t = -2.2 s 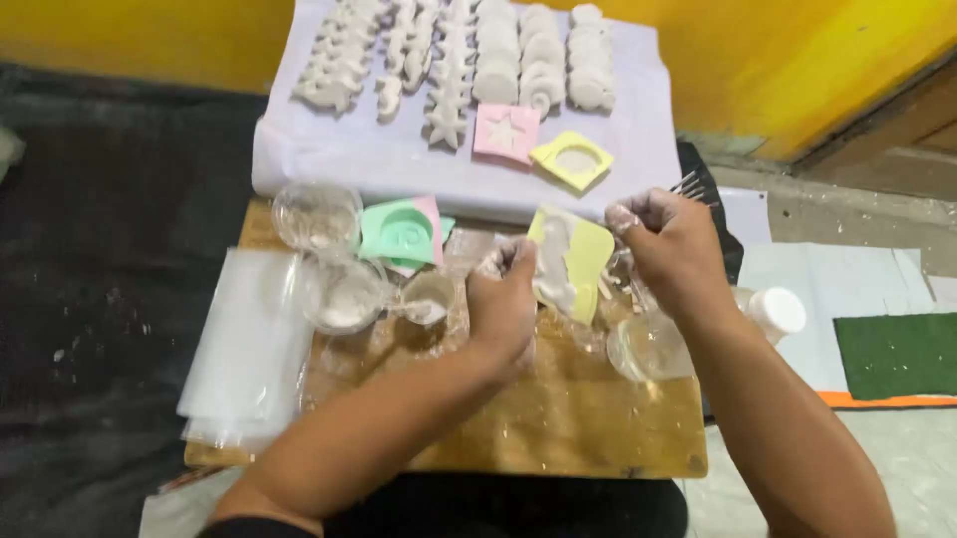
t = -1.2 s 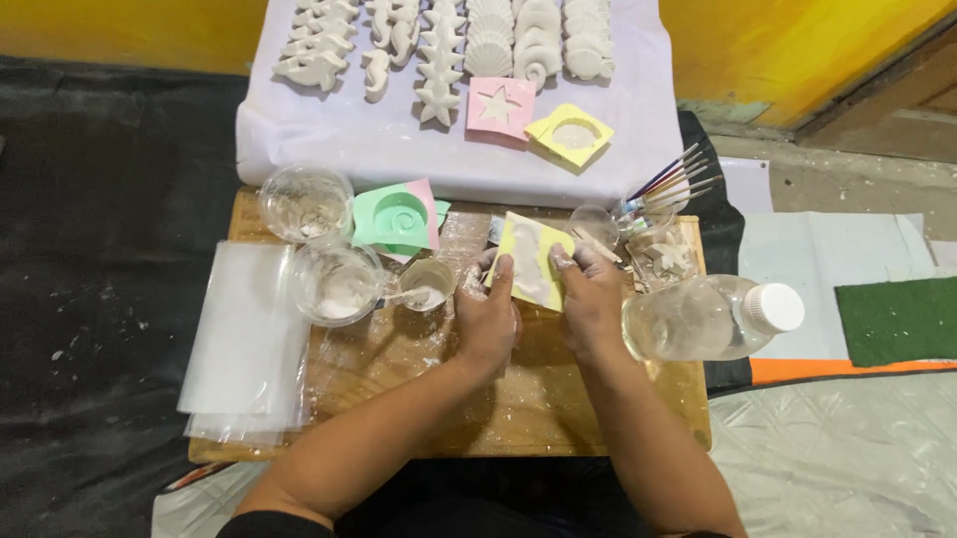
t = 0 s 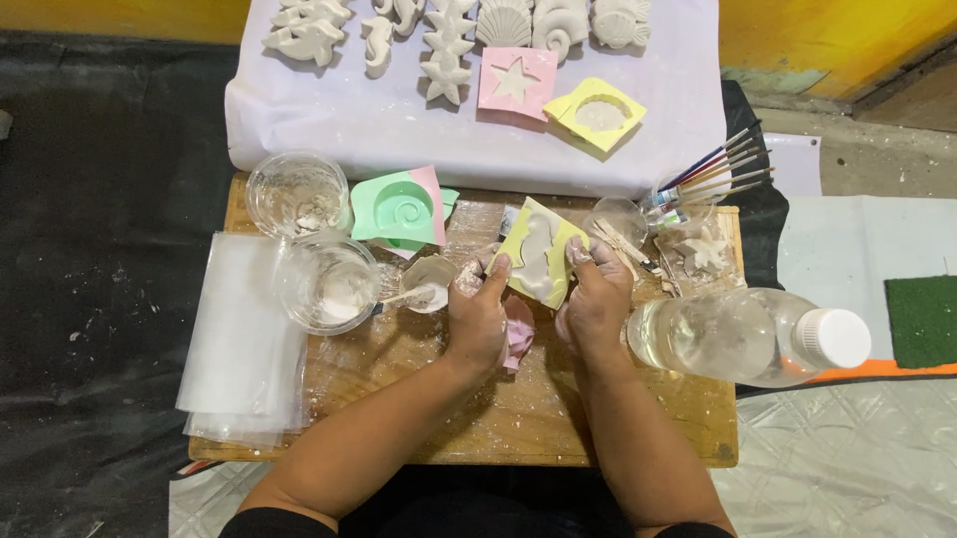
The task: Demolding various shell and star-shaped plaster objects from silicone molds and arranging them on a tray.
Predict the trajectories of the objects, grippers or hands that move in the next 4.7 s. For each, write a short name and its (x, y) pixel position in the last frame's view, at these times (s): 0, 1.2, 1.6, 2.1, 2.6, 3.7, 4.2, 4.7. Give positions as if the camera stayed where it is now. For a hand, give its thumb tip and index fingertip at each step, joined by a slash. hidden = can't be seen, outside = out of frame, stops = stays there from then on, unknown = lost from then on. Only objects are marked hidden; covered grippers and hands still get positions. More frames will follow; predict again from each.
yellow silicone seahorse mold: (540, 254) (536, 274) (532, 268) (540, 225) (534, 223) (547, 227) (538, 222) (539, 220)
white plaster seahorse: (535, 254) (535, 275) (531, 268) (532, 227) (530, 225) (546, 228) (534, 222) (535, 221)
left hand: (482, 276)/(468, 268) (502, 268)/(491, 266) (505, 264)/(489, 263) (505, 265)/(480, 267) (506, 271)/(473, 275) (515, 278)/(471, 262) (498, 276)/(477, 260) (500, 279)/(474, 267)
right hand: (578, 240)/(571, 243) (570, 240)/(564, 249) (552, 237)/(546, 241) (563, 244)/(554, 253) (567, 247)/(560, 260) (566, 257)/(557, 244) (556, 255)/(543, 239) (558, 249)/(547, 252)

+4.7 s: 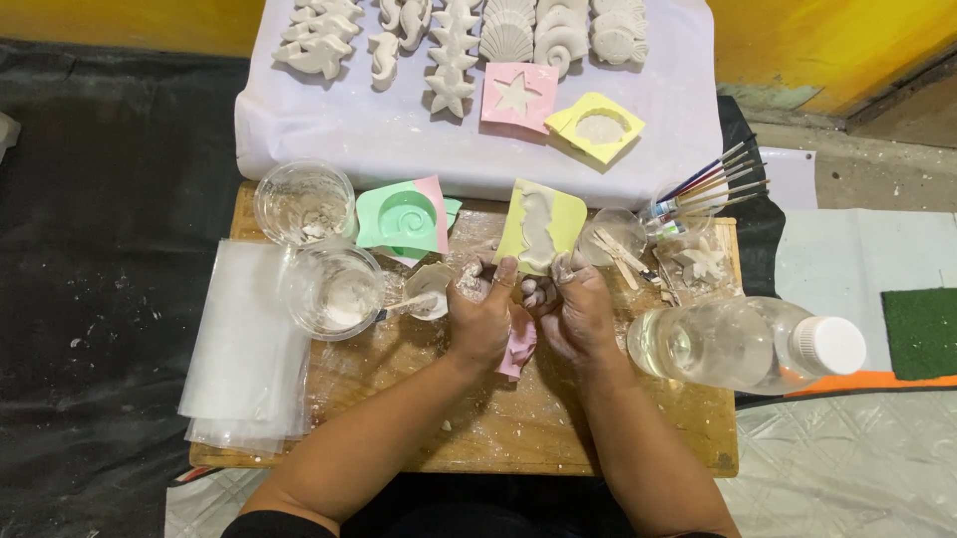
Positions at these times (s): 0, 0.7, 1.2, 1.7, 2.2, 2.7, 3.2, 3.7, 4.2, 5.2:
yellow silicone seahorse mold: (541, 227) (547, 234) (553, 236) (544, 232) (545, 232) (540, 229) (521, 276) (527, 260) (527, 268) (516, 267)
white plaster seahorse: (537, 229) (545, 233) (550, 236) (538, 232) (539, 232) (534, 226) (523, 267) (530, 255) (531, 265) (519, 266)
left hand: (502, 285)/(476, 273) (521, 285)/(475, 274) (523, 290)/(484, 270) (518, 286)/(484, 267) (515, 284)/(474, 269) (505, 285)/(465, 285) (466, 267)/(481, 263) (515, 306)/(502, 272) (523, 313)/(500, 285) (513, 313)/(481, 285)
right hand: (559, 256)/(548, 259) (536, 263)/(550, 257) (543, 274)/(552, 253) (547, 273)/(548, 244) (545, 275)/(550, 250) (546, 288)/(546, 252) (591, 253)/(559, 259) (572, 260)/(558, 259) (536, 271)/(556, 243) (552, 270)/(547, 242)

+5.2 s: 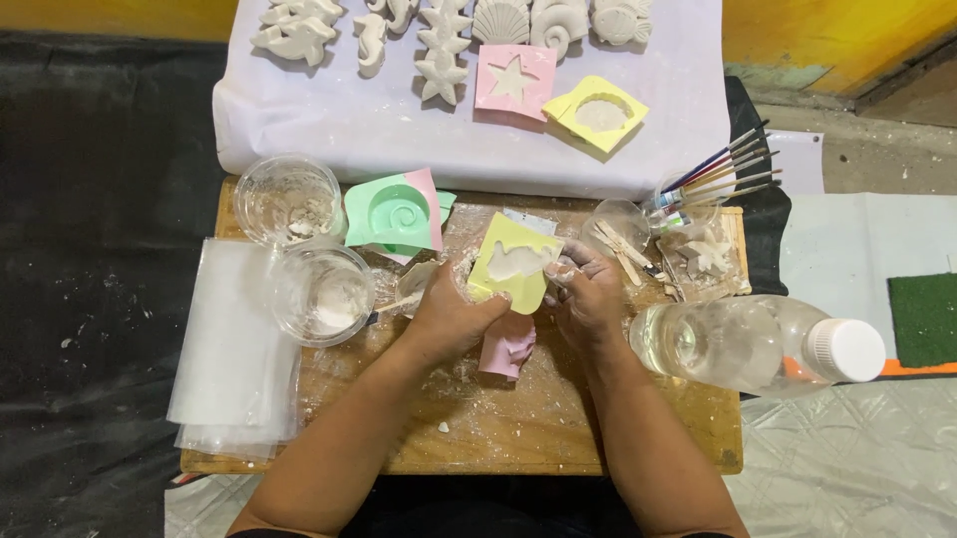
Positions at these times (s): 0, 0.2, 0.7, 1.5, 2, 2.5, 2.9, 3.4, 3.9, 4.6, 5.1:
yellow silicone seahorse mold: (514, 263) (512, 262) (516, 267) (518, 264) (516, 268) (509, 259) (511, 265) (429, 224) (408, 225) (416, 239) (409, 220)
white plaster seahorse: (517, 262) (517, 261) (521, 267) (521, 263) (519, 268) (510, 258) (514, 263) (429, 219) (409, 223) (408, 217) (407, 211)
left hand: (511, 312)/(478, 282) (509, 312)/(474, 280) (507, 313)/(475, 283) (496, 310)/(472, 285) (508, 309)/(476, 283) (477, 301)/(466, 278) (490, 303)/(465, 278) (426, 248)/(388, 217) (419, 260)/(424, 254) (423, 271)/(447, 266) (407, 239)/(399, 214)
right hand: (552, 265)/(547, 236) (550, 270)/(546, 240) (565, 257)/(553, 238) (558, 270)/(549, 238) (561, 259)/(550, 238) (580, 253)/(566, 255) (561, 255)/(561, 254) (546, 232)/(529, 245) (259, 188)/(260, 197) (269, 193)/(251, 203) (310, 156)/(282, 127)

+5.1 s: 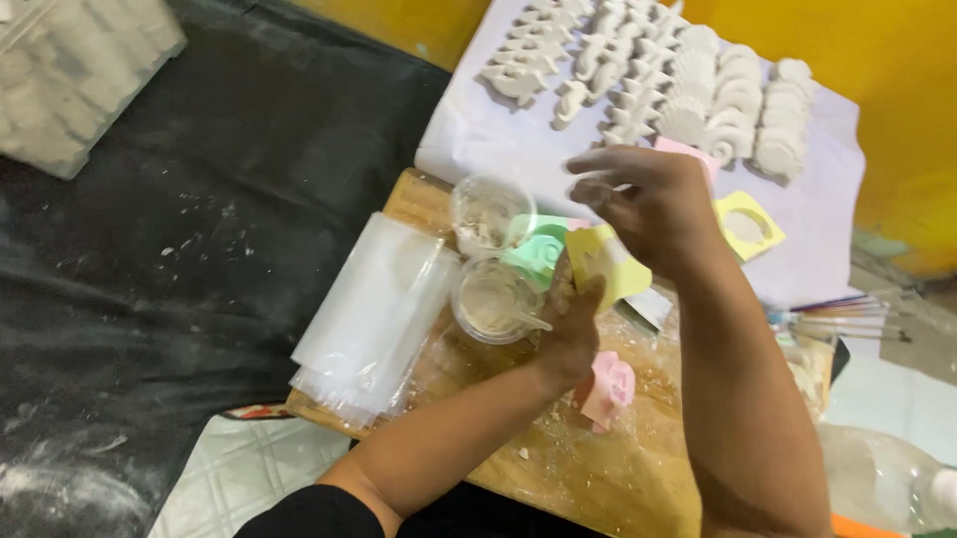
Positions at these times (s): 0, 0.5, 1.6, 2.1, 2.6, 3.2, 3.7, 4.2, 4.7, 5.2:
yellow silicone seahorse mold: (606, 265) (655, 310) (655, 350) (651, 353) (645, 356) (650, 355) (652, 353) (659, 321) (644, 320) (656, 315)
white plaster seahorse: (607, 257) (667, 308) (675, 351) (670, 354) (664, 357) (672, 359) (678, 355) (694, 340) (709, 342) (710, 350)
left hand: (607, 281)/(588, 255) (640, 322)/(626, 312) (634, 328)/(630, 325) (636, 327)/(635, 326) (644, 328)/(645, 330) (669, 342)/(665, 339) (682, 345)/(678, 340) (661, 343)/(657, 338) (635, 331)/(617, 321) (659, 335)/(624, 331)
right hand: (577, 191)/(570, 162) (689, 318)/(683, 315) (721, 335)/(713, 344) (717, 336)/(702, 339) (697, 345)/(674, 335) (692, 340)/(677, 334) (680, 342)/(668, 335) (665, 354)/(703, 333) (681, 343)/(705, 333) (685, 357)/(718, 349)

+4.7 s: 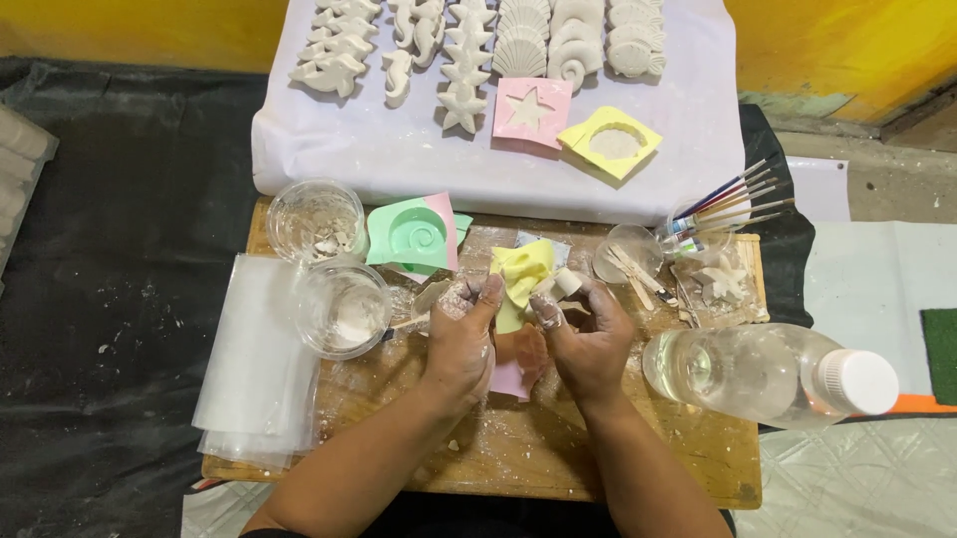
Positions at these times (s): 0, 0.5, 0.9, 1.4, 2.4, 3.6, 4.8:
yellow silicone seahorse mold: (522, 278) (520, 271) (523, 283) (563, 325) (557, 336) stops
white plaster seahorse: (564, 285) (566, 294) (585, 284) (608, 267) (555, 286) (507, 274) (452, 411)
left hand: (492, 298)/(482, 291) (499, 298)/(480, 302) (512, 304)/(486, 303) (556, 335)/(557, 328) (525, 310)/(527, 298) (482, 326)/(501, 309) (437, 428)/(454, 397)
right hand: (534, 296)/(560, 277) (541, 310)/(576, 290) (593, 288)/(581, 278) (634, 267)/(597, 244) (562, 310)/(585, 264) (510, 296)/(534, 262) (372, 80)/(391, 76)

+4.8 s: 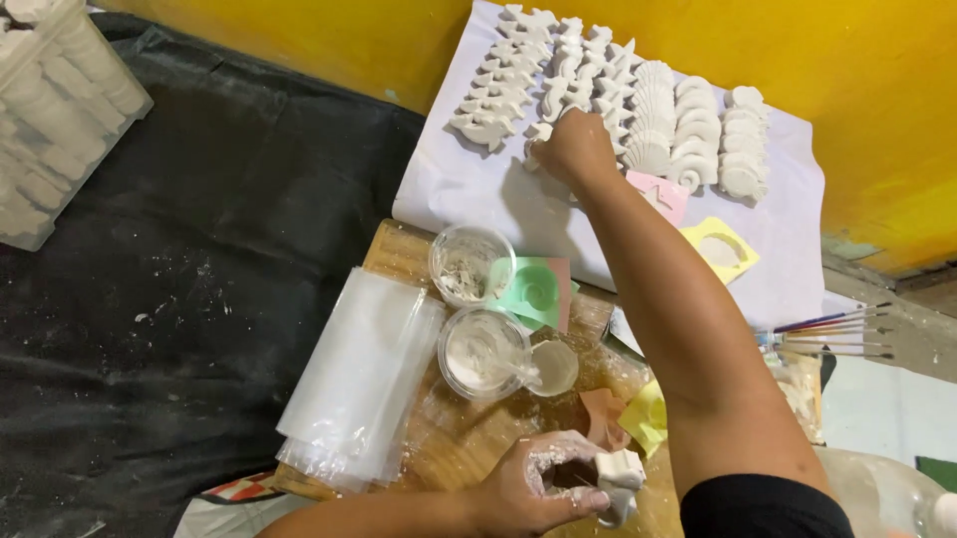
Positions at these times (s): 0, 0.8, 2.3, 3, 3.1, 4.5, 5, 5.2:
white plaster seahorse: (618, 484) (613, 466) (654, 410) (692, 258) (663, 199) (569, 130) (564, 139) (564, 139)
white plaster seahorse: (538, 142) (555, 99) (544, 115) stops
left hand: (607, 499)/(612, 469) (599, 476)/(603, 445) (647, 434)/(627, 384) (667, 526)/(665, 471) outside/(672, 498) (601, 487)/(594, 489) (603, 517)/(608, 487) (600, 483)/(608, 481)
right hand: (537, 149)/(561, 152) (554, 131)/(571, 125) (699, 369)/(655, 319) (700, 241)/(694, 212) (666, 190)/(665, 164) (582, 121)/(577, 110) (575, 104)/(557, 75) (559, 109)/(543, 83)

